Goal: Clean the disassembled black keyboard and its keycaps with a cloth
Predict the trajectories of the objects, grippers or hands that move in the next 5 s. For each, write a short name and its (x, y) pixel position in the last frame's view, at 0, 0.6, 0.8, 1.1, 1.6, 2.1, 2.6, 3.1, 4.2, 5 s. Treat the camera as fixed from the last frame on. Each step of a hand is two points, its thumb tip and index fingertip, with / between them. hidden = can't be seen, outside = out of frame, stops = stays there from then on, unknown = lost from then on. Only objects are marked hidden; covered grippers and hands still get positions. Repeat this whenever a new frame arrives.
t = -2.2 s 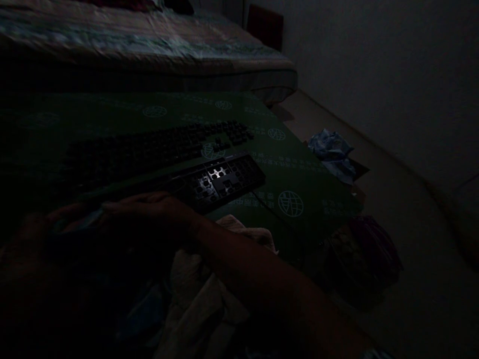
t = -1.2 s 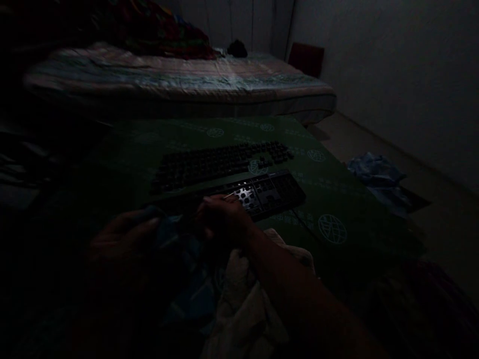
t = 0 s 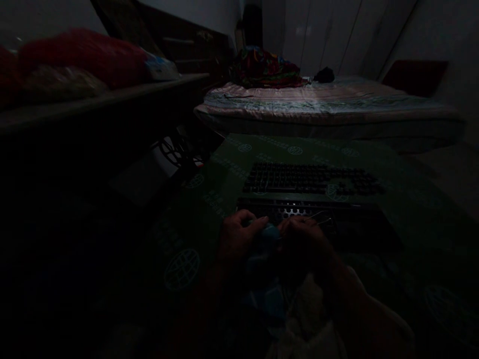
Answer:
blue plaid cloth: (264, 271) (275, 275) (266, 274) (260, 275) (266, 278) (264, 276) (260, 276) (264, 276) (277, 281) (281, 273)
wire keycap puller: (316, 219) (316, 221) (311, 223) (305, 227) (307, 226) (315, 223) (309, 229) hidden (312, 298) (312, 298)
left hand: (265, 218)/(259, 221) (276, 256)/(277, 243) (265, 246)/(264, 241) (255, 235)/(253, 234) (260, 263)/(260, 245) (258, 248)/(262, 251) (254, 243)/(258, 245) (258, 246)/(260, 247) (271, 254)/(276, 253) (277, 244)/(283, 246)
right hand: (289, 222)/(284, 232) (299, 220)/(292, 233) (297, 221)/(291, 233) (285, 234)/(280, 245) (292, 238)/(285, 250) (290, 224)/(284, 232) (274, 237)/(272, 244) (266, 241)/(270, 251) (287, 271)/(279, 261) (285, 257)/(285, 254)

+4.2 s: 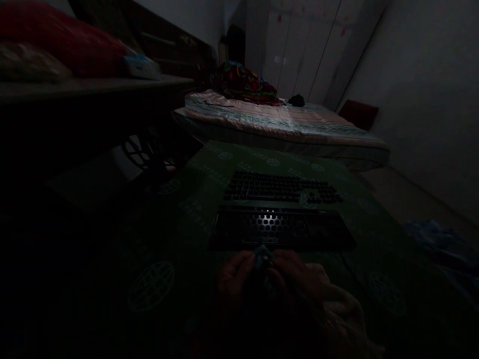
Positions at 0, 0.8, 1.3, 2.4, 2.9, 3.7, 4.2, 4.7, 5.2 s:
blue plaid cloth: (262, 284) (264, 278) (267, 280) (269, 283) (269, 281) (264, 270) (261, 268) (258, 265) (259, 263)
wire keycap puller: (293, 293) (292, 296) hidden (292, 308) (300, 307) hidden hidden hidden hidden
left hand: (256, 259)/(260, 258) (260, 250)/(265, 252) (265, 260)/(271, 257) (258, 273)/(260, 260) (253, 270)/(263, 258) (246, 274)/(252, 266) (240, 270)/(245, 254) (240, 274)/(245, 258) (241, 276)/(247, 264)
right hand: (272, 272)/(264, 264) (268, 261)/(267, 259) (270, 260)/(267, 256) (265, 267)/(261, 253) (268, 262)/(258, 254) (263, 225)/(264, 227) (261, 224)/(263, 228) (256, 219)/(260, 223) (255, 220)/(259, 224)

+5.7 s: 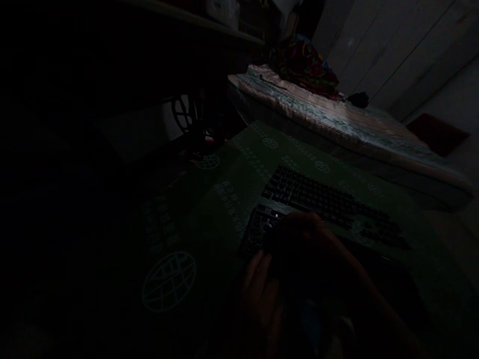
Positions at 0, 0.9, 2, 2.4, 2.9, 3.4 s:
blue plaid cloth: (298, 289) (292, 285) (318, 285) (317, 286) (316, 288) (316, 292)
left hand: (270, 302)/(280, 289) (272, 307)/(279, 295) (267, 294)/(277, 286) stops
right hand: (285, 235)/(282, 239) (274, 228)/(277, 233) (318, 235)/(315, 237) (317, 228)/(314, 231) (317, 237)/(314, 238) (315, 233)/(313, 235)

